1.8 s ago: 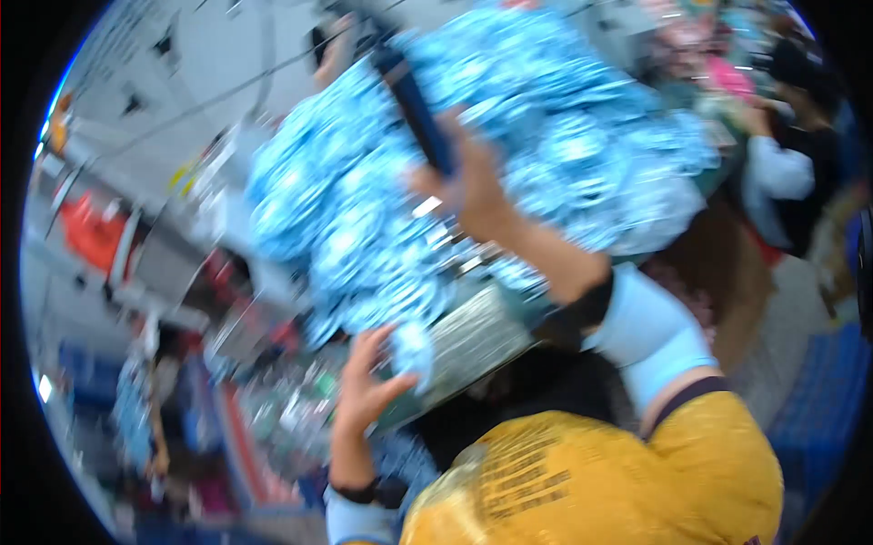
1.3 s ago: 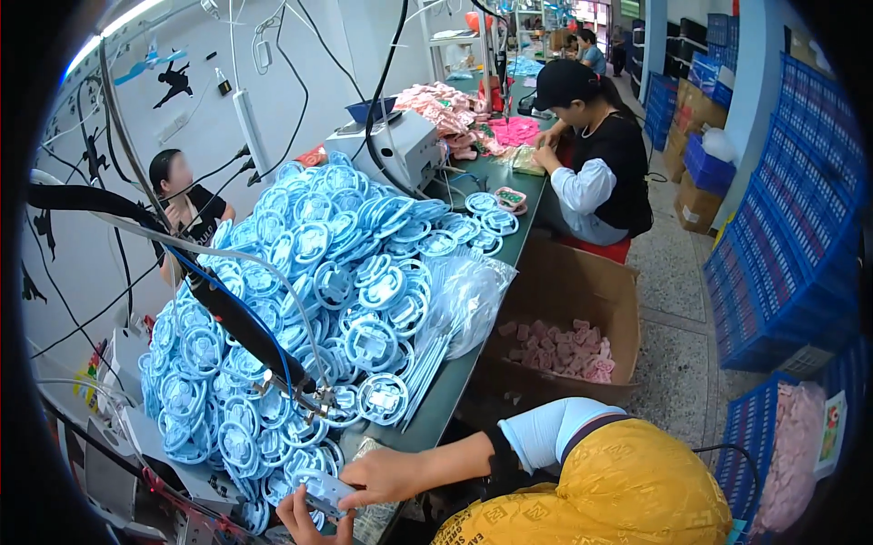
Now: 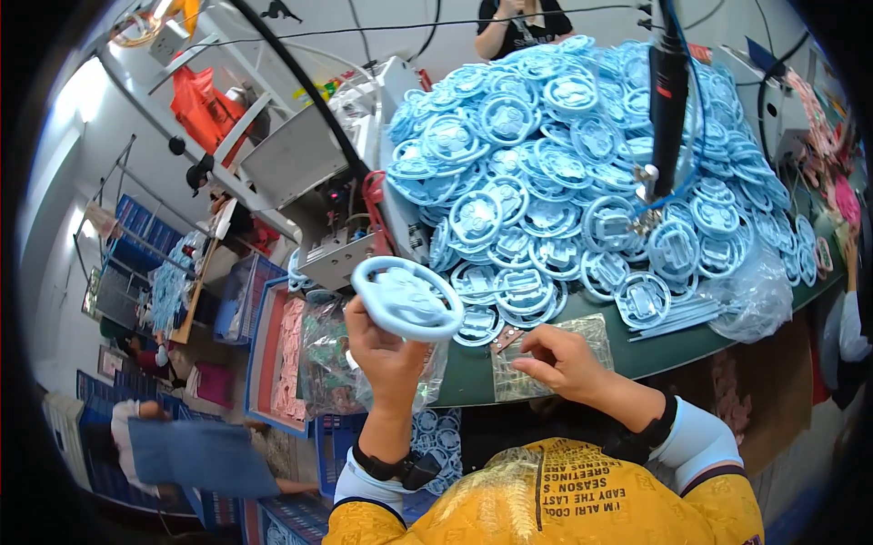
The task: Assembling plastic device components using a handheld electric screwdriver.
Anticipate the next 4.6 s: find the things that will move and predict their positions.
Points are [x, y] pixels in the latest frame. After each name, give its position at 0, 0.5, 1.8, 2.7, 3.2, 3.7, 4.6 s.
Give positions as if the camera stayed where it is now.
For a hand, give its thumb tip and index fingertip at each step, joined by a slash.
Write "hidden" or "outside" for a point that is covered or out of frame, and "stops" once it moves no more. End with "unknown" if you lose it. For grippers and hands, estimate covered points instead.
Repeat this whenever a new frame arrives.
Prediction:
assembled blue plastic ring with stick: [406, 297] [428, 308] [413, 452] hidden hidden hidden hidden
light blue plastic ring housing: [475, 324] [475, 324] [475, 324] [571, 347] [581, 339] [571, 340] [563, 349]
small orange circuit board: [507, 338] [507, 338] [507, 338] [511, 341] [515, 372] [516, 376] [509, 371]
left hand: [430, 321]/[379, 281] [397, 320]/[433, 307] [417, 454]/[416, 450] [513, 358]/[513, 336] [506, 380]/[510, 366] [514, 382]/[512, 375] [508, 378]/[510, 368]
right hand: [513, 370]/[519, 352] [498, 389]/[505, 366] [536, 364]/[541, 349] [592, 379]/[585, 366] [599, 379]/[590, 361] [597, 376]/[584, 360] [598, 366]/[588, 350]

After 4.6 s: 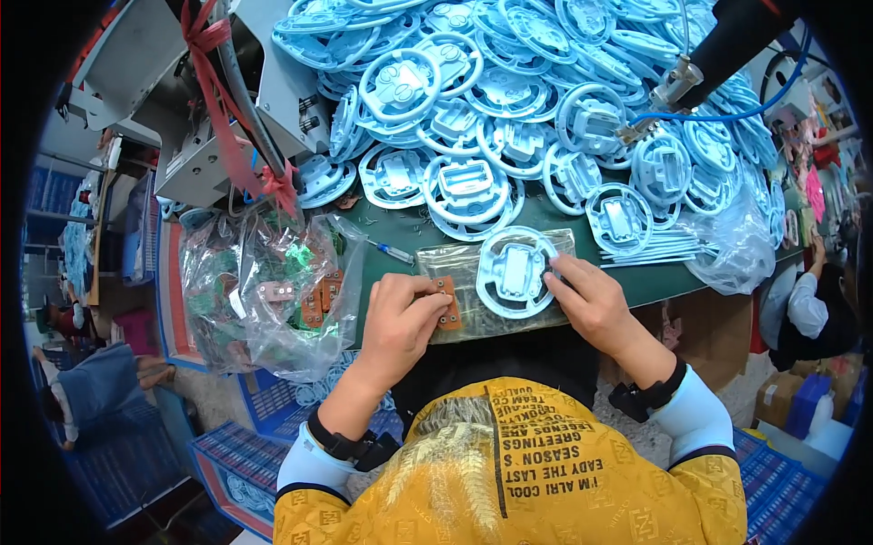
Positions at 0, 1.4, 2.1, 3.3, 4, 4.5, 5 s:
light blue plastic ring housing: [517, 271] [489, 290] [487, 289] [484, 289] [480, 289] [486, 289] [489, 287]
small orange circuit board: [446, 302] [484, 290] [487, 290] [481, 288] [476, 290] [481, 289] [484, 287]
thin light blue plastic stick: hidden hidden hidden hidden [640, 262] [572, 286] [569, 282]
left hand: [443, 308]/[446, 298] [477, 299]/[484, 286] [478, 297]/[484, 284] [474, 318]/[486, 285] [474, 323]/[470, 285] [494, 332]/[477, 287] [496, 332]/[479, 285]
right hand: [560, 295]/[550, 274] [520, 325]/[507, 308] [520, 324]/[507, 307] [563, 307]/[558, 286] [643, 268]/[644, 265] [568, 289]/[568, 281] [569, 287]/[567, 281]

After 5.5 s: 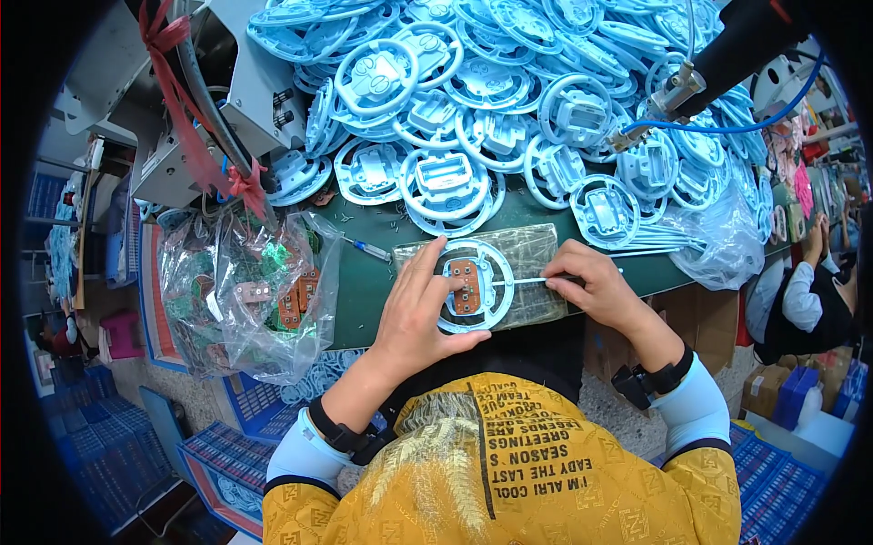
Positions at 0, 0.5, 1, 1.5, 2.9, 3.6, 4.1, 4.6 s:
black electric screwdriver: [737, 52] [737, 52] [737, 52] [737, 52] [725, 147] [703, 66] [706, 99] [765, 169]
light blue plastic ring housing: [471, 285] [472, 285] [470, 285] [469, 285] [470, 286] [488, 283] [488, 285] [491, 276]
small orange circuit board: [465, 286] [466, 286] [465, 287] [464, 286] [468, 284] [485, 281] [486, 285] [488, 276]
left hand: [477, 331]/[460, 282] [477, 331]/[459, 283] [476, 335]/[458, 285] [474, 333]/[458, 284] [483, 329]/[464, 275] [497, 328]/[485, 278] [497, 328]/[488, 277] [496, 323]/[487, 266]
right hand: [551, 284]/[551, 276] [546, 286]/[545, 276] [541, 287]/[540, 277] [704, 114]/[714, 71] [563, 190]/[584, 88] [605, 87]/outside [597, 127]/[620, 40] [708, 165]/[698, 33]

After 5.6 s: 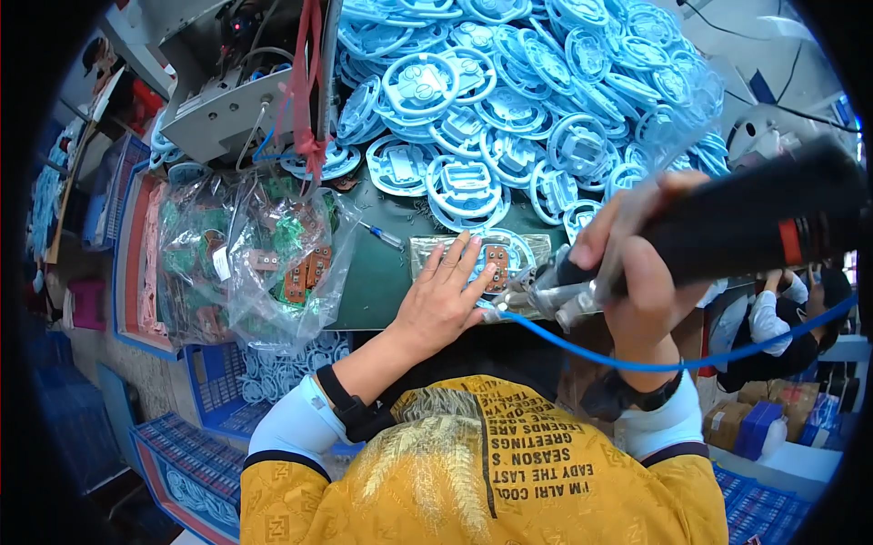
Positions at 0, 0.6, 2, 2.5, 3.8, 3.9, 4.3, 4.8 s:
black electric screwdriver: [709, 229] [717, 190] [725, 103] stops
left hand: [484, 316]/[492, 266] [492, 315]/[497, 265] [174, 252]/[163, 242] [376, 414]/[380, 410] [395, 389]/[396, 403] [389, 387]/[392, 398] [398, 395]/[404, 404] [386, 398]/[384, 406]
right hand: [624, 232]/[667, 155] [655, 190]/[682, 124] [736, 224]/[748, 204] [590, 300]/[591, 278] [561, 320]/[562, 312] stops

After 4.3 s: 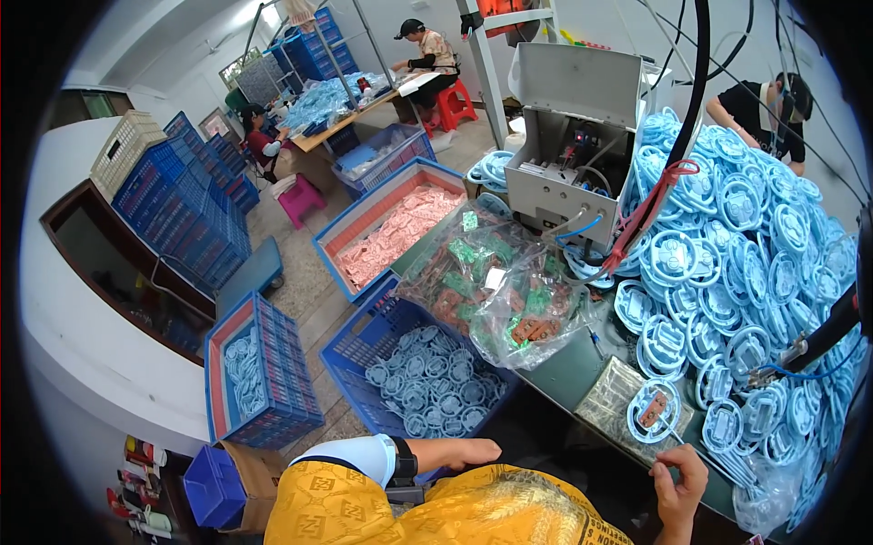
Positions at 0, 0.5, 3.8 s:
left hand: [497, 460]/[495, 469] [487, 456]/[478, 460] [562, 454]/[580, 424]

